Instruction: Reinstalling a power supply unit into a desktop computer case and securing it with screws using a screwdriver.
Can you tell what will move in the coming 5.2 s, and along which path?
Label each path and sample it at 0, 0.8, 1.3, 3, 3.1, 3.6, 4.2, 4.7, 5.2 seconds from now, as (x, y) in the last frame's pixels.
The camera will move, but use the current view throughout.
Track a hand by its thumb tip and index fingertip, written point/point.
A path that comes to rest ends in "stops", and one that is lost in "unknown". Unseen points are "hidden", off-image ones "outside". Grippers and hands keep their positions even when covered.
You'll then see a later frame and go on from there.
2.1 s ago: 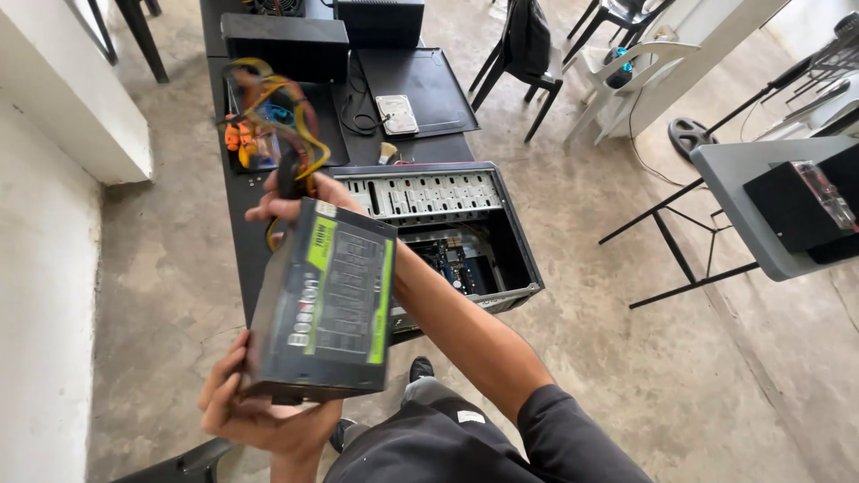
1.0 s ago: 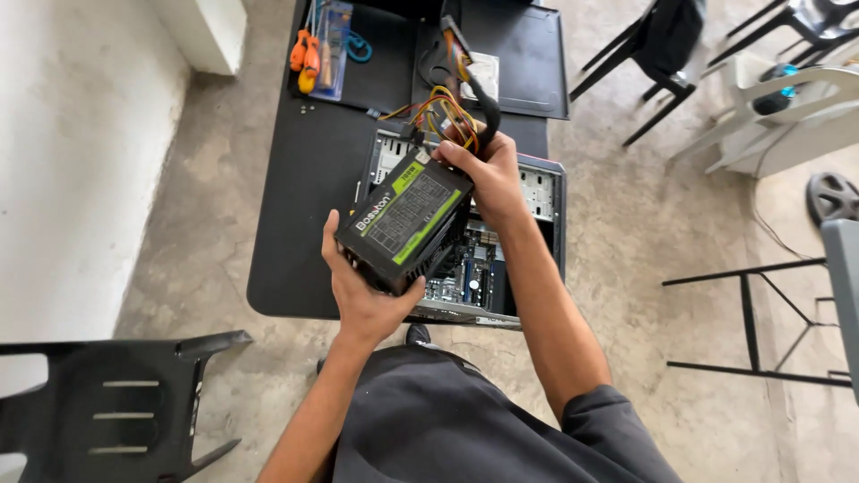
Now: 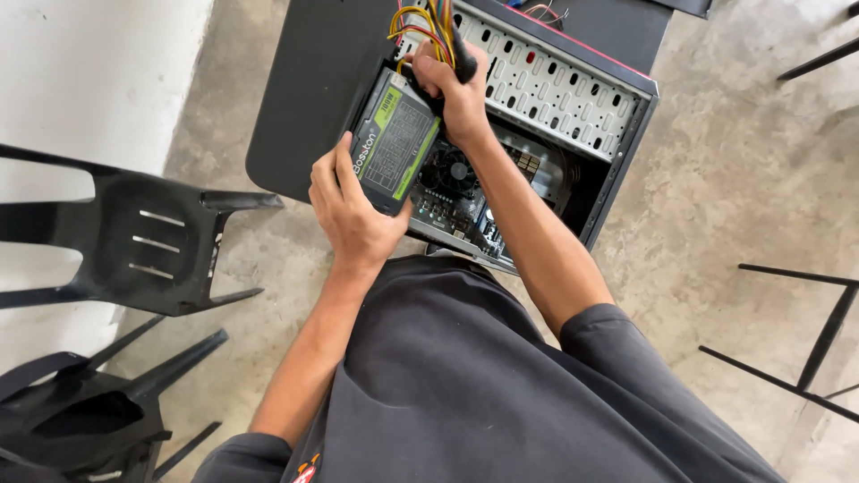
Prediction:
black power supply with green label and cables: (393, 141) (389, 149) (380, 146) (374, 151) (377, 160) stops
left hand: (405, 190)/(345, 139) (399, 198)/(358, 143) (415, 184)/(353, 137) (352, 159)/(330, 137) (348, 154)/(334, 135) (293, 155)/(296, 136) (291, 163)/(298, 151) (270, 143)/(276, 134) outside
right hand: (418, 61)/(431, 90) (400, 99)/(412, 107) (408, 113)/(411, 87) (371, 82)/(380, 73) (363, 96)/(366, 88) (326, 65)/(346, 20) (272, 89)/(275, 40) (252, 149)/(281, 122) (293, 94)/(328, 78)

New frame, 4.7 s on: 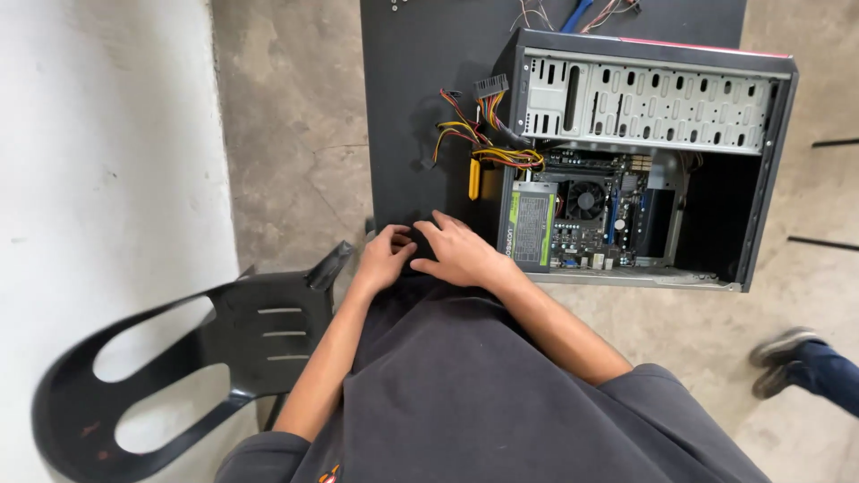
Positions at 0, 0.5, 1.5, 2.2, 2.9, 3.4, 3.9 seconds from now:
yellow-handled screwdriver: (474, 172) (474, 172) (439, 209) (470, 309) (472, 370) (502, 407) (516, 412)
small silver screw: (393, 1) (393, 1) outside (459, 276) (470, 378) (496, 381) (523, 386)
left hand: (414, 247)/(407, 232) (359, 42)/(381, 28) outside (456, 277)/(464, 269) (469, 380)/(471, 368) (494, 379)/(494, 375) (514, 382)/(521, 375)
right hand: (414, 267)/(419, 226) (419, 195)/(442, 166) (428, 216)/(435, 195) (475, 337)/(475, 311) (471, 384)/(474, 376) (497, 384)/(497, 382) (526, 392)/(528, 387)

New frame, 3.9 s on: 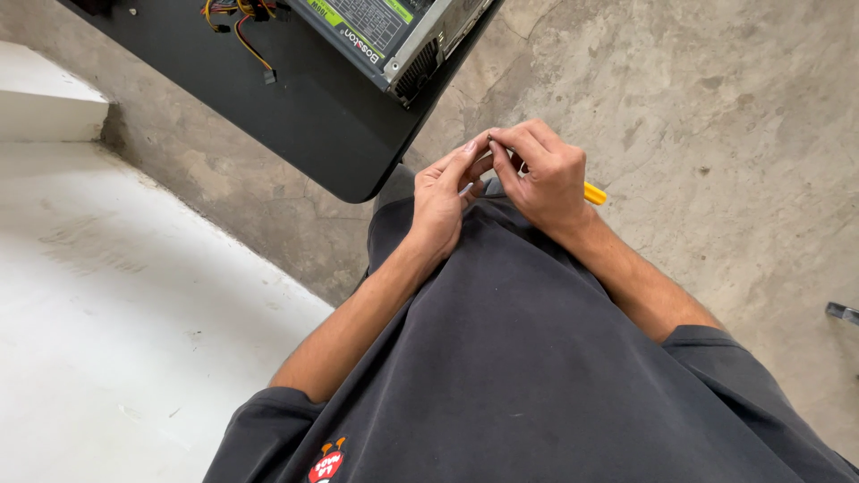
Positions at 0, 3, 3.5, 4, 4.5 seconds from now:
black power supply with green label and cables: (373, 23) (395, 22) (375, 10) (362, 3) (369, 7)
yellow-handled screwdriver: (557, 178) (449, 139) (453, 139) (460, 131) (467, 129)
small silver screw: (489, 137) hidden hidden (395, 76) (403, 82)
left hand: (476, 144)/(488, 133) (431, 46)/outside (424, 48)/outside stops
right hand: (496, 138)/(490, 131) (407, 81)/(426, 80) (408, 85)/(415, 81) (410, 116)/(418, 113) (456, 148)/(449, 148)

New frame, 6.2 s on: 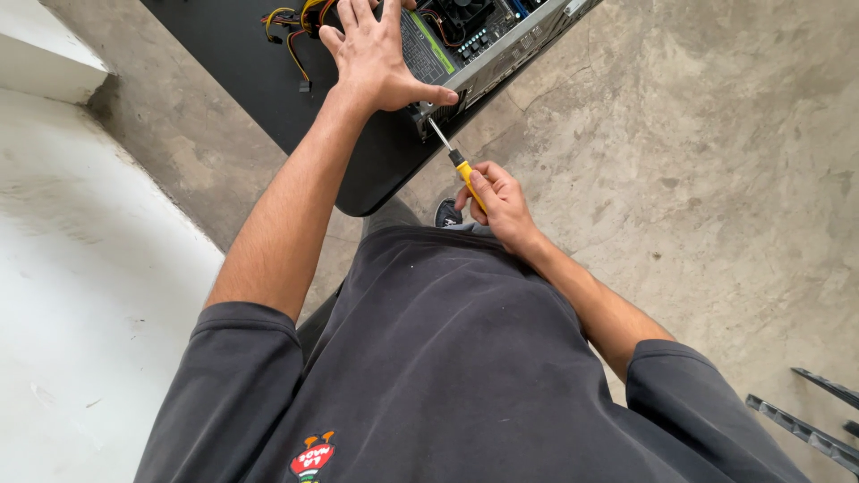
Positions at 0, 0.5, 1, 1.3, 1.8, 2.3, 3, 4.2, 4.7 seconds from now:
yellow-handled screwdriver: (462, 166) (462, 164) (460, 164) (459, 165) (459, 169) (463, 167) (461, 166) (534, 279) (531, 175)
left hand: (453, 99)/(402, 3) (453, 99)/(403, 9) (452, 99)/(404, 14) (451, 99)/(404, 3) (452, 102)/(405, 13) (454, 102)/(420, 20) (451, 102)/(413, 22) outside outside
right hand: (472, 171)/(464, 182) (459, 170)/(470, 178) (454, 171)/(455, 184) (454, 179)/(464, 175) (470, 169)/(460, 186) (461, 179)/(471, 182) (463, 172)/(457, 188) (530, 282)/(527, 290) (528, 187)/(530, 175)

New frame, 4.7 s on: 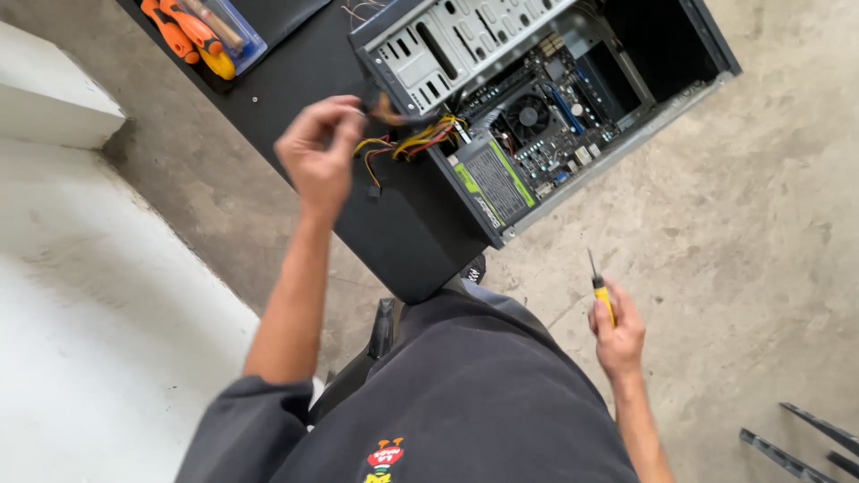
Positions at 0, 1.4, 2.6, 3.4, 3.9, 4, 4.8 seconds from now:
yellow-handled screwdriver: (600, 290) (606, 313) (584, 266) (593, 270) (587, 271) (582, 267) (576, 270)
small silver screw: hidden (584, 285) (583, 243) (571, 235) (567, 235) (564, 232) (555, 232)
left hand: (354, 116)/(357, 113) (585, 284)/(586, 279) (576, 238)/(585, 240) (532, 171)/(520, 137) (530, 173)/(532, 150) stops
right hand: (598, 301)/(597, 288) (613, 325)/(600, 306) (585, 278)/(578, 259) (583, 279)/(597, 277) (593, 269)/(581, 286) (580, 272)/(582, 279) (573, 272)/(579, 276)

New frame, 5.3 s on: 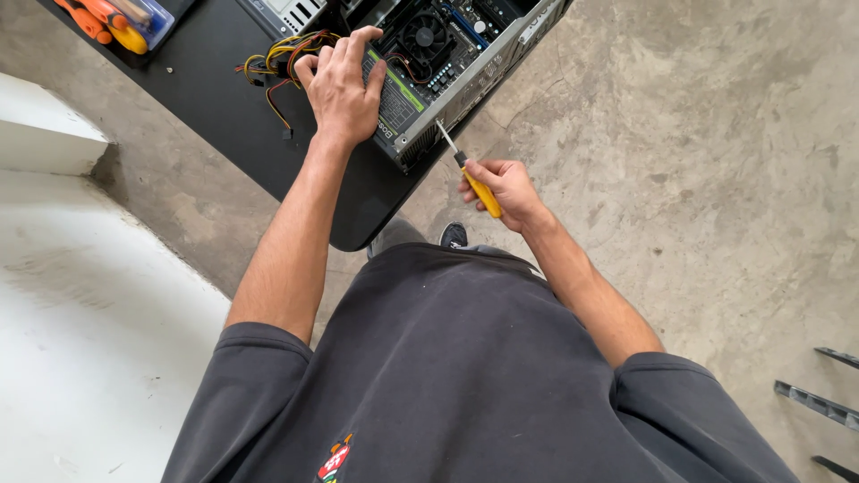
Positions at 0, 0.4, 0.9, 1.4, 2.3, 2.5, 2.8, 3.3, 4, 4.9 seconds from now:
yellow-handled screwdriver: (466, 166) (466, 167) (468, 165) (469, 165) (461, 176) (505, 231) (493, 251) (471, 287) (449, 194) (461, 235)
small silver screw: (169, 70) (169, 70) (169, 70) (169, 70) (169, 70) (169, 70) (201, 83) (266, 109) (396, 161) (432, 211)
left hand: (384, 60)/(381, 38) (383, 62)/(381, 39) (380, 63)/(379, 40) (383, 61)/(380, 39) (385, 71)/(366, 34) (368, 69)/(352, 30) (157, 49)/(146, 36) (166, 57)/(163, 55) (394, 163)/(392, 151) (431, 204)/(427, 198)
right hand: (467, 164)/(465, 179) (466, 168)/(464, 180) (470, 157)/(464, 176) (473, 156)/(466, 181) (463, 169)/(473, 198) (492, 228)/(498, 251) (477, 234)/(478, 258) (483, 245)/(472, 260) (445, 200)/(439, 182) (462, 232)/(455, 229)

